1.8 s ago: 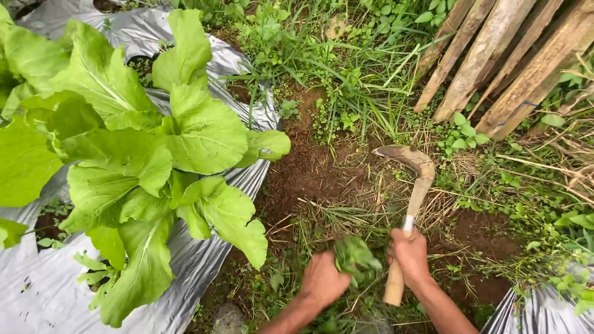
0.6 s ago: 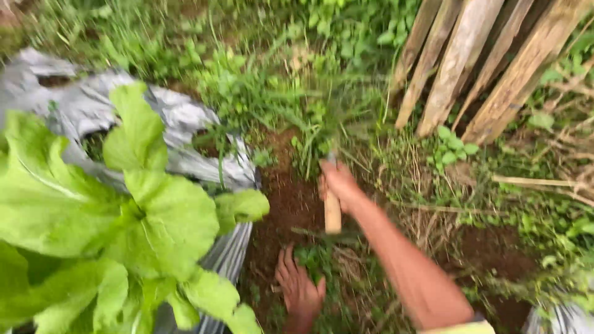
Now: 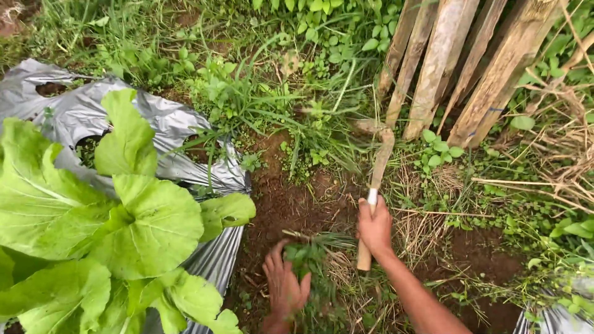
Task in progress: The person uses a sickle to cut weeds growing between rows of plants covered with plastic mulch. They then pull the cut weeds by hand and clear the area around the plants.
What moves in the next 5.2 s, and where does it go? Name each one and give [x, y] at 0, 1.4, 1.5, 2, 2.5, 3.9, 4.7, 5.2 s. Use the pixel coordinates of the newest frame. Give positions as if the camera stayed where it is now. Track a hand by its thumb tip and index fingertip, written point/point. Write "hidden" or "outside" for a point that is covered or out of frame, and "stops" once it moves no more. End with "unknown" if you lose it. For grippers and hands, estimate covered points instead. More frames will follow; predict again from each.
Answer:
sickle with wooden handle: [377, 178] [367, 170] [355, 160] [346, 152] [367, 179] [281, 134] [275, 132] [318, 136]
bunch of leafy weeds and grass: [311, 263] [302, 274] stops
tuft of grass: [306, 132] [308, 103] [307, 100] [298, 99] [291, 141] hidden hidden hidden
bunch of long grass blades: [237, 107] [237, 107] [237, 107] [237, 107] [237, 107] [250, 97] [238, 97] [223, 95]
left hand: [313, 272]/[294, 248] [287, 92]/[280, 116] [286, 91]/[281, 115] [283, 88]/[292, 102] [311, 150]/[296, 173] [249, 118]/[240, 115] [246, 120]/[228, 112] [235, 102]/[216, 110]
right hand: [361, 203]/[362, 204] [353, 190]/[351, 192] [338, 183]/[337, 185] [329, 168]/[327, 175] [351, 204]/[350, 212] [280, 149]/[285, 154] [280, 157]/[287, 160] [308, 169]/[305, 175]

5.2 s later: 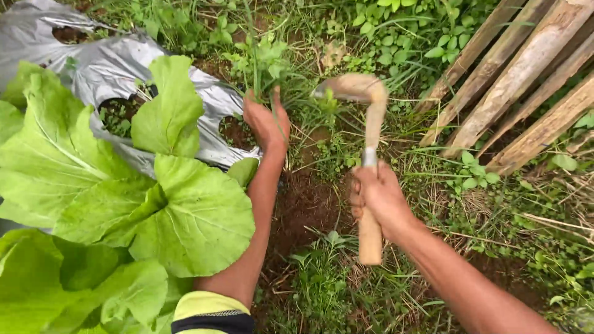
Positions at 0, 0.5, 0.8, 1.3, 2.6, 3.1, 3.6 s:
sickle with wooden handle: [371, 144] [413, 219] [405, 221] [406, 221] [408, 216] stops
bunch of long grass blades: [265, 79] [340, 116] [339, 98] [369, 233] [354, 255] stops
left hand: [277, 89]/[253, 93] [330, 131]/[315, 113] [330, 124]/[330, 120] [359, 254]/[353, 237] [345, 150]/[317, 127] [144, 139]/[105, 107] [107, 120]/[121, 122]
right hand: [355, 177]/[349, 182] [397, 241]/[397, 240] [389, 245]/[390, 243] [390, 244]/[391, 247] [391, 243]/[394, 244] [395, 244]/[397, 237] [394, 243]/[395, 243]

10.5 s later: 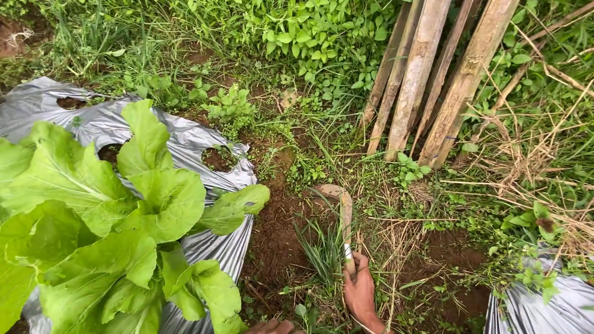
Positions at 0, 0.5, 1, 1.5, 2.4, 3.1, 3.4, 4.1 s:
sickle with wooden handle: [347, 235] [348, 237] [342, 237] [355, 224] [436, 75] [425, 87] outside [383, 3]
clump of broadleaf weeds: hidden hidden hidden hidden [325, 5] [325, 5] [325, 5] outside
right hand: [346, 274]/[350, 257] [349, 271]/[350, 262] [342, 271]/[345, 261] [348, 255]/[350, 254] [419, 122]/[434, 118] [407, 135]/[428, 123] [447, 61]/[476, 49] [365, 36]/[364, 43]

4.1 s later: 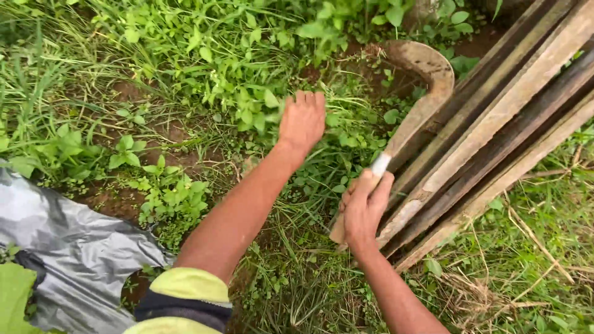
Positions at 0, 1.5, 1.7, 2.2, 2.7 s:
sickle with wooden handle: [394, 146] [424, 55] [291, 162] [265, 133] [251, 83]
clump of broadleaf weeds: [269, 88] [248, 55] [257, 93] [229, 91] [217, 129]
left hand: [322, 111]/[313, 103] [218, 227]/[204, 202] [216, 228]/[202, 201] [218, 224]/[202, 200] [230, 217]/[199, 188]
right hand: [368, 176]/[364, 178] [357, 96]/[367, 92] [291, 184]/[295, 192] [271, 149]/[277, 148] [255, 108]/[259, 109]

